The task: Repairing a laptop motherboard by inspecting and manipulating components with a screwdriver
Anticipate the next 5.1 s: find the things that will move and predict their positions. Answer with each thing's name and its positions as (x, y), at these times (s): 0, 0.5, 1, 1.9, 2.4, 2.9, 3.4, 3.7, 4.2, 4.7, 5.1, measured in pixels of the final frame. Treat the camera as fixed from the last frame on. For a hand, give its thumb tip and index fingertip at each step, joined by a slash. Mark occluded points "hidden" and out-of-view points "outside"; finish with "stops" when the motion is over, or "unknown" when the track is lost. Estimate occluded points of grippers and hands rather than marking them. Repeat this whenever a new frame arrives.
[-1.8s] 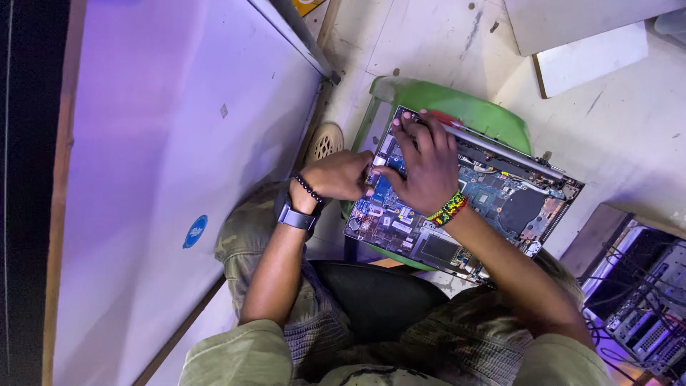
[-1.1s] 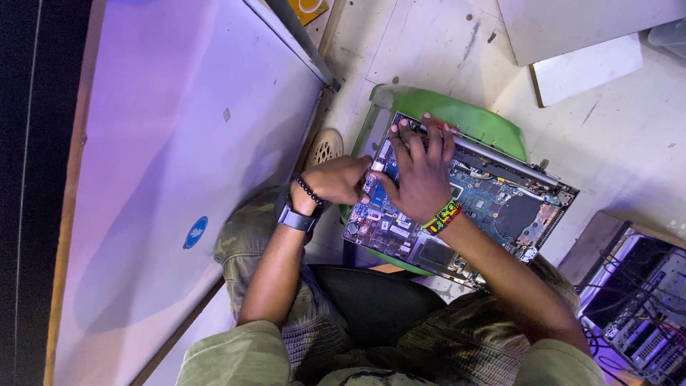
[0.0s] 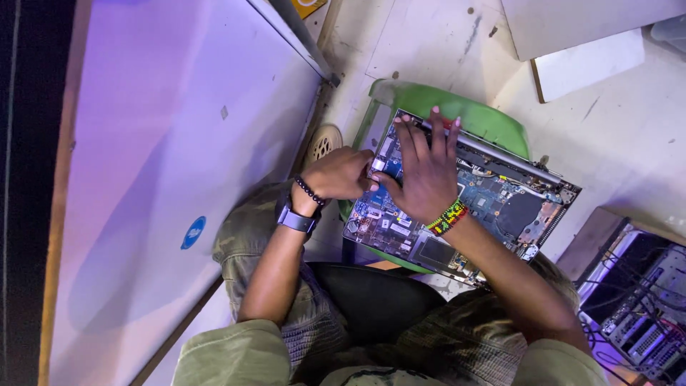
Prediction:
left hand: (367, 183)/(366, 171) (369, 184)/(369, 169) (379, 183)/(373, 158) (378, 163)/(373, 155) (381, 166)/(373, 159) (379, 161)/(371, 156) (386, 146)/(381, 144) (390, 138)/(384, 128) (395, 134)/(387, 130) (397, 133)/(384, 128) (393, 138)/(388, 123)
right hand: (369, 175)/(397, 118) (371, 174)/(392, 117) (374, 171)/(392, 118) (397, 151)/(397, 138) (393, 149)/(399, 130) (393, 151)/(396, 128) (412, 138)/(417, 129) (404, 144)/(407, 121) (393, 149)/(398, 124) (399, 155)/(405, 128) (408, 159)/(412, 139)

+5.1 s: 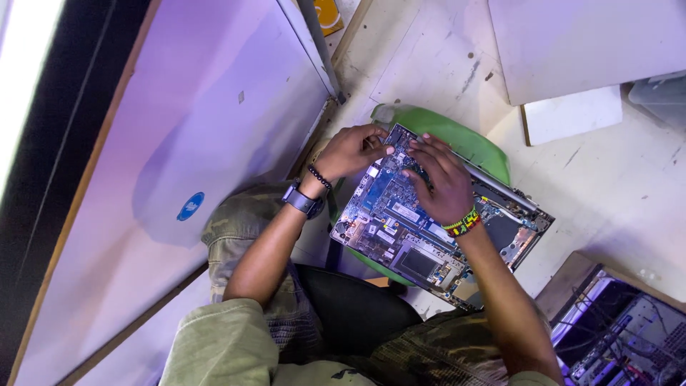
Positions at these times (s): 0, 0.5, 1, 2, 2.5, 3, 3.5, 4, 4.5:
long red-handled screwdriver: (442, 143) (442, 143) (442, 143) (442, 143) (442, 143) (442, 143) (442, 143) (442, 143) (477, 147)
left hand: (391, 150)/(387, 137) (352, 154)/(357, 145) outside outside unknown
right hand: (402, 169)/(408, 152) (433, 166)/(436, 157) (420, 203)/(431, 200) (418, 265)/(426, 274) (419, 261)/(428, 269) (417, 272)/(424, 279) (413, 267)/(415, 276) (498, 186)/(504, 183) (484, 150)/(480, 140)

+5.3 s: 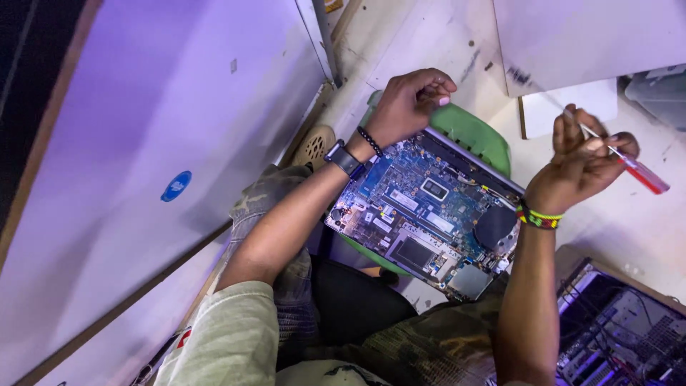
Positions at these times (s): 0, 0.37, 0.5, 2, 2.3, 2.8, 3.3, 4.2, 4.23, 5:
long red-handled screwdriver: (593, 135) (563, 130) (560, 132) (559, 133) (569, 139) (563, 138) (494, 100) (462, 91) (463, 91) (443, 69)
left hand: (446, 96)/(452, 88) (463, 111)/(470, 99) (457, 115)/(463, 105) (452, 109)/(459, 94) (459, 118)/(466, 105) (428, 86)/(429, 81) (390, 112)/(384, 113) (395, 118)/(376, 119) (395, 118)/(377, 119) (388, 118)/(373, 116)
right hand: (593, 137)/(607, 137) (587, 136)/(595, 133) (582, 134)/(596, 133) (561, 128)/(584, 140) (562, 131)/(569, 139) (545, 134)/(578, 132) (478, 105)/(484, 104) (456, 98)/(472, 100) (457, 99)/(472, 101) (436, 77)/(449, 80)

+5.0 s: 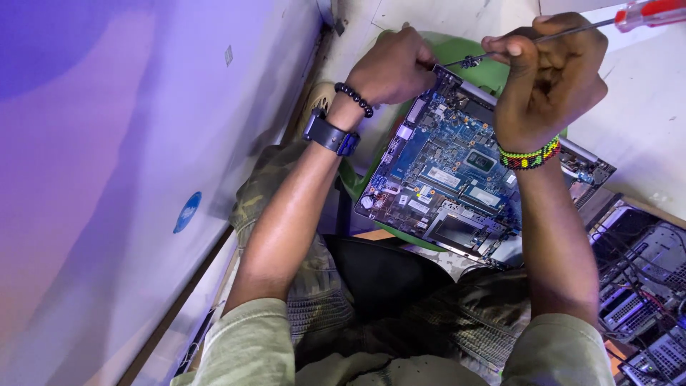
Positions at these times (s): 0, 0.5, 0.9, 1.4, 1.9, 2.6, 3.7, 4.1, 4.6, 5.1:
long red-handled screwdriver: (571, 31) (569, 29) (560, 36) (550, 54) (553, 39) (547, 65) (542, 69) (558, 52) (560, 76) (624, 82)
left hand: (424, 78)/(408, 79) (425, 79)/(408, 78) (427, 81)/(410, 83) (424, 80)/(413, 84) (462, 80)/(482, 59) (465, 64)/(480, 71) (475, 69)/(490, 69) (487, 57)/(494, 68) (491, 64)/(496, 71) (483, 61)/(499, 78)
right hand: (527, 33)/(543, 34) (522, 34)/(542, 33) (511, 38)/(526, 40) (451, 56)/(489, 60) (458, 26)/(490, 63) (487, 62)/(481, 58) (511, 64)/(498, 67) (543, 100)/(579, 8) (618, 75)/(593, 66) (650, 91)/outside

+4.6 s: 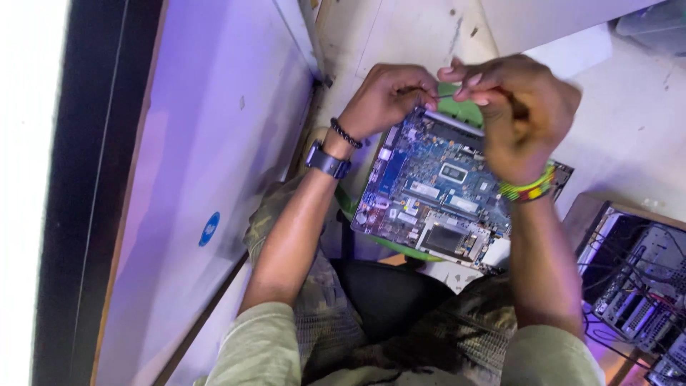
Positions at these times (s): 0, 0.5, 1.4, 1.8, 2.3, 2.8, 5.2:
long red-handled screwdriver: (461, 91) (493, 89) (465, 89) (599, 128) (547, 202) (536, 225) (493, 278)
left hand: (435, 93)/(438, 97) (431, 92)/(444, 102) (433, 93)/(440, 103) (406, 93)/(394, 102) (406, 100)/(400, 108) (410, 101)/(408, 99) outside
right hand: (490, 85)/(482, 83) (507, 92)/(518, 26) (485, 71)/(510, 53) (656, 125)/(651, 114) (585, 164)/(582, 153) (574, 153)/(540, 152) (525, 214)/(500, 226)

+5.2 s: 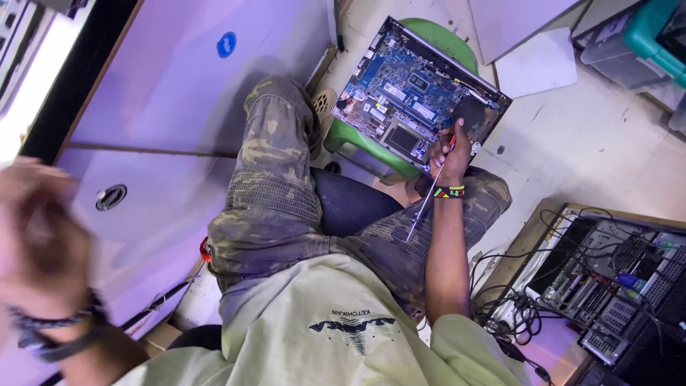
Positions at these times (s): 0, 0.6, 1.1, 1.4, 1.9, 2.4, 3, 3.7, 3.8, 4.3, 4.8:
long red-handled screwdriver: (435, 180) (486, 107) (497, 63) (506, 43) (508, 40) (509, 45) (508, 41) (505, 30) (501, 30) (498, 37) (482, 58)
left hand: (96, 190)/(112, 184) (440, 87)/(441, 82) (450, 35)/(451, 27) (447, 25)/(449, 18) (436, 9)/outside (436, 15)/(439, 8) (434, 14)/(436, 7) (431, 14)/(433, 10) (428, 14)/(429, 11) (437, 21)/outside (372, 44)/(372, 44)
right hand: (464, 122)/(444, 129) (547, 79)/(526, 80) (576, 22)/(553, 25) (563, 31)/(559, 27) (561, 26)/(558, 30) (558, 31)/(561, 33) (564, 28)/(558, 33) (546, 24)/(555, 22) (537, 28)/(548, 21) (519, 31)/(528, 29) (511, 50)/(518, 48)

